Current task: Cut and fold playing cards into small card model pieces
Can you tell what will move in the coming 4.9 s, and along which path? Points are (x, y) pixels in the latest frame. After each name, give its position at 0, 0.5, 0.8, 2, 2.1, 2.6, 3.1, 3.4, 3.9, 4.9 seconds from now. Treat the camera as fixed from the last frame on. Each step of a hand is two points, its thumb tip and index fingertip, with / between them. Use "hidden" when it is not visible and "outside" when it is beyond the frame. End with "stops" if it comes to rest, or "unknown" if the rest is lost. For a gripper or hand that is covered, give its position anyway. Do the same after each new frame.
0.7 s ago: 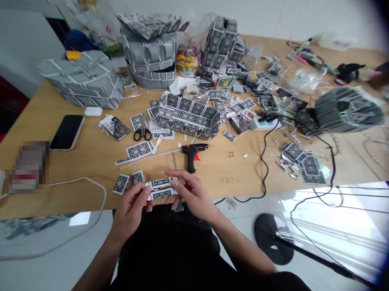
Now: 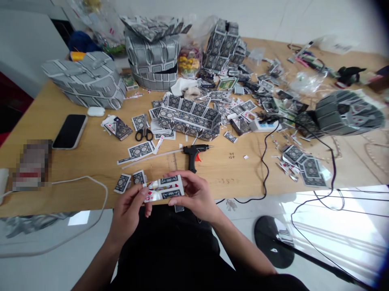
small folded black-patterned card piece: (171, 188) (187, 177) (173, 188) (175, 186) (175, 186) (174, 188) (174, 185) (173, 186) (168, 187) (162, 187)
folded colorful face card piece: (152, 193) (138, 187) (139, 185) (151, 188) (151, 188) (151, 191) (153, 189) (153, 192) (164, 196) hidden
left hand: (146, 187)/(147, 202) (139, 185)/(133, 189) (137, 187)/(131, 185) (147, 190)/(149, 190) (146, 191)/(148, 190) (150, 193)/(151, 193) (157, 195)/(155, 191) (156, 193)/(154, 191) (161, 193)/(166, 179) (158, 192)/(163, 190)
right hand: (167, 208)/(168, 177) (184, 185)/(182, 164) (168, 184)/(163, 182) (168, 187)/(166, 190) (168, 188)/(166, 190) (164, 190)/(164, 193) (165, 187)/(168, 181) (163, 187)/(167, 183) (172, 179)/(166, 183) (168, 183)/(173, 186)

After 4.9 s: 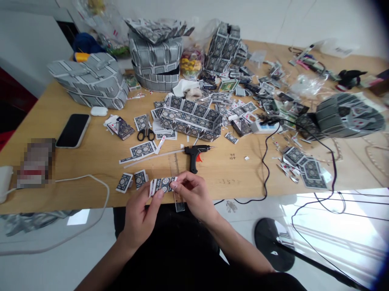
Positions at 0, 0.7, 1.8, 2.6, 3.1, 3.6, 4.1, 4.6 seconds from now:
left hand: (160, 192)/(165, 190) (162, 189)/(159, 192) (158, 187)/(161, 187) (159, 187)/(160, 190) (159, 186)/(159, 194) (158, 186)/(158, 196) stops
right hand: (170, 182)/(175, 186) (170, 187)/(161, 173) (170, 189)/(160, 174) (169, 190)/(160, 176) (170, 190)/(160, 175) (169, 190)/(159, 175) (169, 190)/(159, 176) (167, 193)/(159, 175)

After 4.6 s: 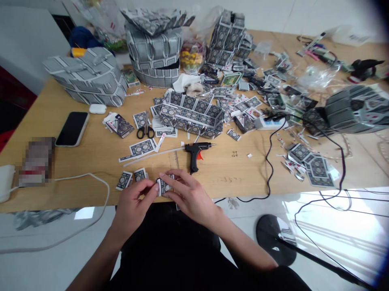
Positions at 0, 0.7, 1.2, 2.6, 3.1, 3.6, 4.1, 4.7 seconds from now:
left hand: (156, 187)/(156, 194) (159, 189)/(154, 201) (159, 190)/(152, 202) (158, 192)/(161, 199) (153, 192)/(161, 184) (162, 191)/(161, 185) (167, 186)/(166, 193) (165, 186)/(166, 192)
right hand: (166, 192)/(158, 174) (164, 193)/(157, 177) (164, 196)/(156, 180) (169, 189)/(173, 192) (181, 179)/(173, 177) (168, 188)/(168, 186) (171, 182)/(166, 181) (168, 183)/(164, 180)

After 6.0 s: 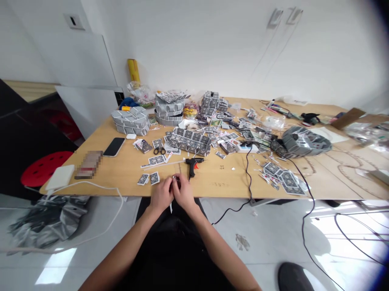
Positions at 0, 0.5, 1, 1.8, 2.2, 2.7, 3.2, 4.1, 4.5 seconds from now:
small folded black-patterned card piece: (174, 179) (175, 180) (172, 180) (168, 172) (168, 172) hidden hidden hidden hidden
nine of diamonds playing card: (157, 160) (157, 160) (157, 160) (158, 160) (158, 156) (171, 162) (175, 165) stops
left hand: (172, 184)/(173, 186) (172, 185)/(174, 186) (165, 185)/(167, 181) (155, 162)/(152, 159) (158, 154)/(155, 156) (166, 169)/(167, 169) (170, 174)/(171, 168) (170, 173)/(168, 171) (170, 173)/(169, 172)
right hand: (174, 180)/(172, 178) (174, 180)/(172, 179) (177, 176)/(176, 179) (174, 175)/(174, 167) (174, 168)/(173, 162) (174, 158)/(173, 158) (176, 159)/(178, 161) (171, 168)/(174, 159) (171, 168)/(173, 159)

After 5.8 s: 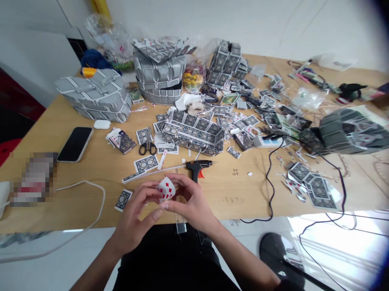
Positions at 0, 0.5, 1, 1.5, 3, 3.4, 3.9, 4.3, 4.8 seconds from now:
nine of diamonds playing card: (166, 190) (164, 190) (163, 191) (164, 198) (166, 195) (162, 191) (155, 203) (126, 203) (139, 196)
left hand: (160, 206)/(162, 198) (159, 207)/(156, 194) (159, 209)/(155, 189) (159, 217)/(155, 190) (161, 214)/(161, 191) (159, 209)/(154, 176) (159, 205)/(159, 196) (135, 194)/(139, 191) (143, 203)/(131, 204)
right hand: (157, 211)/(164, 178) (155, 213)/(163, 176) (155, 217)/(161, 178) (156, 234)/(163, 180) (172, 191)/(169, 175) (165, 191)/(167, 177) (155, 203)/(161, 196) (163, 195)/(159, 184) (167, 192)/(163, 190)

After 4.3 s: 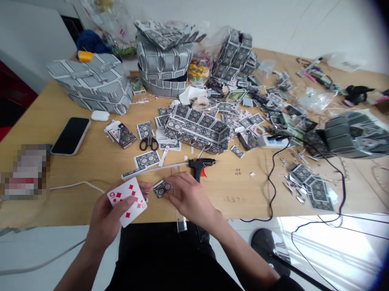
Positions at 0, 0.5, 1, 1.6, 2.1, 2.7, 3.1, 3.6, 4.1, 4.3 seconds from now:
small folded black-patterned card piece: (162, 188) (168, 185) (171, 183) (172, 186) (172, 187) (176, 182) (171, 175) (162, 187) (160, 190) (160, 191)
nine of diamonds playing card: (127, 201) (140, 195) (146, 197) (156, 195) (157, 195) (158, 192) (150, 186) (159, 186) (160, 190) (160, 190)
left hand: (136, 193)/(140, 189) (144, 203)/(131, 203) (151, 195)/(144, 183) (158, 195)/(156, 183) (160, 194)/(158, 185) (156, 194)/(152, 185) (151, 192)/(141, 188) (162, 196)/(145, 192) (153, 194)/(153, 186) (154, 196)/(152, 187)
right hand: (165, 193)/(162, 182) (169, 189)/(165, 187) (173, 182)/(168, 167) (168, 194)/(163, 173) (169, 193)/(162, 176) (172, 189)/(169, 172) (174, 183)/(166, 166) (164, 192)/(166, 184) stops

